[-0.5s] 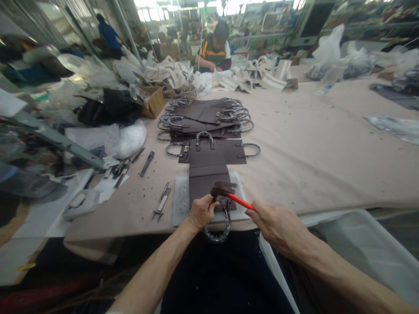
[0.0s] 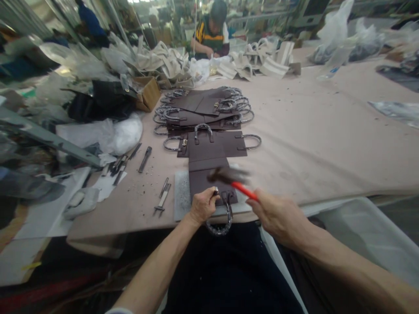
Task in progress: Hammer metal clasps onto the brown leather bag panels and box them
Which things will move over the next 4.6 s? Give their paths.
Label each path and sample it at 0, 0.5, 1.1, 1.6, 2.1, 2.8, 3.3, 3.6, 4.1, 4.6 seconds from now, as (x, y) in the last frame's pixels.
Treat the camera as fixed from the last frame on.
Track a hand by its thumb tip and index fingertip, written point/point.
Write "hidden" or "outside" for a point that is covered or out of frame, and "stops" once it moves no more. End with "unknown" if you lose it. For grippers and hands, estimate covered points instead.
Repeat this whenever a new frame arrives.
red and black claw hammer: (247, 193) (267, 183) (265, 187) stops
brown leather bag panel: (209, 166) (206, 165) (217, 161) (210, 159) (204, 164) (206, 166) (211, 165) (215, 164) (224, 163) (229, 161)
flat dark steel chisel: (215, 192) (215, 192) (186, 170) (144, 184) (141, 189) stops
thin metal hole punch: (164, 187) (164, 187) (164, 187) (164, 187) (164, 187) (158, 183) (160, 179) (191, 183) (206, 189) (207, 191)
left hand: (216, 196)/(218, 194) (216, 196)/(219, 193) (191, 171)/(192, 173) (144, 190)/(142, 187) (166, 200)/(160, 202) (157, 185)/(156, 186) (160, 185)/(157, 186) (193, 181)/(189, 179) (207, 188)/(208, 190) (208, 189)/(209, 191)
right hand: (254, 199)/(261, 208) (264, 184)/(267, 192) (223, 198)/(220, 186) stops

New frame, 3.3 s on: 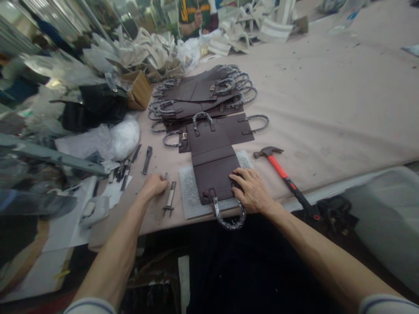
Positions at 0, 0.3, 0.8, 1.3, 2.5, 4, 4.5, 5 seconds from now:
brown leather bag panel: (213, 156) (218, 154) (229, 151) (234, 148) (208, 161) (281, 86) (281, 86) (215, 165)
thin metal hole punch: (165, 177) (197, 178) (215, 182) (217, 183) (220, 186) hidden hidden (153, 186)
left hand: (166, 183)/(164, 185) (199, 176)/(194, 174) (215, 181)/(216, 183) (216, 181)/(217, 183) (222, 185)/(225, 186) unknown
right hand: (233, 188)/(229, 176) (233, 188)/(229, 177) (233, 188)/(230, 176) (234, 187)/(230, 176) (270, 170)/(272, 179) unknown

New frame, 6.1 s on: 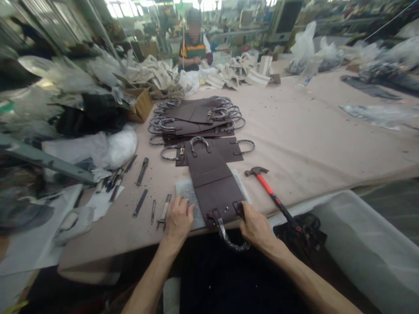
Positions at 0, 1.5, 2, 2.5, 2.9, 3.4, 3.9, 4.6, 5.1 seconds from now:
brown leather bag panel: (212, 177) (171, 285) hidden hidden outside hidden hidden hidden hidden
brown leather bag panel with clasp: (219, 149) (219, 149) (219, 149) (219, 149) (219, 149) (219, 149) (219, 149) (213, 154) (199, 123)
left hand: (190, 204)/(189, 202) (183, 266)/(173, 257) outside outside outside unknown

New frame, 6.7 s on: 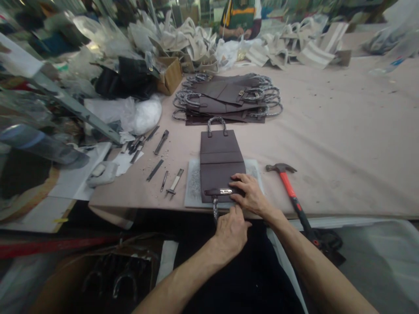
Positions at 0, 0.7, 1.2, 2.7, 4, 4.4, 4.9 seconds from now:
two-pronged metal punch: (175, 183) (175, 183) (175, 183) (175, 178) (191, 194) (194, 197) (192, 200)
left hand: (246, 223)/(240, 210) (191, 187)/(194, 185) (169, 179)/(163, 180) (183, 180)/(181, 178) (201, 194)/(202, 191) stops

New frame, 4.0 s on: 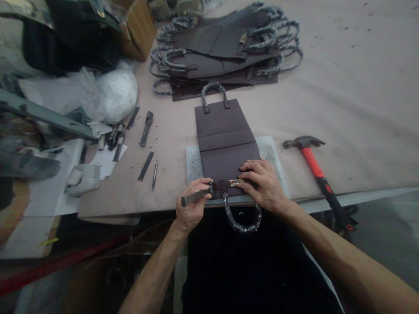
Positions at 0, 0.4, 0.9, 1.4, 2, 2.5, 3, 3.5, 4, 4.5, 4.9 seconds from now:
red and black claw hammer: (316, 169) (316, 169) (316, 169) (316, 169) (320, 169) (327, 176) (382, 127) (293, 165) (308, 168) stops
two-pronged metal punch: (196, 195) (201, 199) (199, 202) (206, 189) (212, 183) (215, 181) (214, 179) (214, 181) (210, 183) (187, 174) (241, 169)
left hand: (209, 192)/(210, 190) (211, 194)/(214, 195) (209, 195)/(212, 192) (214, 188)/(216, 187) (216, 188)/(220, 185) (216, 187)/(221, 184) (216, 187)/(221, 184) (215, 187)/(220, 184) (215, 188)/(218, 184) (202, 175)/(201, 172) (254, 174)/(253, 170)
right hand: (238, 182)/(238, 179) (238, 182)/(238, 179) (239, 182)/(239, 179) (239, 182)/(240, 179) (307, 170)/(310, 160) (323, 176)/(325, 182) (351, 236)/(342, 233) (297, 179)/(305, 192) (256, 181)/(258, 165) (231, 192)/(224, 179) (275, 192)/(262, 189)

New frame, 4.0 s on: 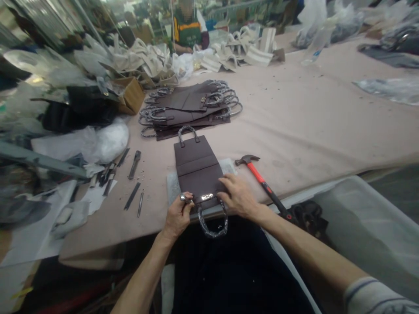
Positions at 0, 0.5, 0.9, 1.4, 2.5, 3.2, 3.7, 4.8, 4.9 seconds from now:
two-pronged metal punch: (186, 199) (166, 193) (206, 184) (211, 191) (214, 194) (220, 188) stops
left hand: (190, 202)/(192, 198) (177, 191)/(178, 191) (215, 186)/(215, 184) (219, 191)/(221, 189) stops
right hand: (220, 192)/(220, 180) (203, 204)/(197, 194) (235, 199)/(226, 198) (235, 200)/(225, 200) (236, 200)/(225, 199) (251, 182)/(250, 178) (263, 178)/(265, 188) (258, 178)/(261, 183) (250, 177)/(251, 174)

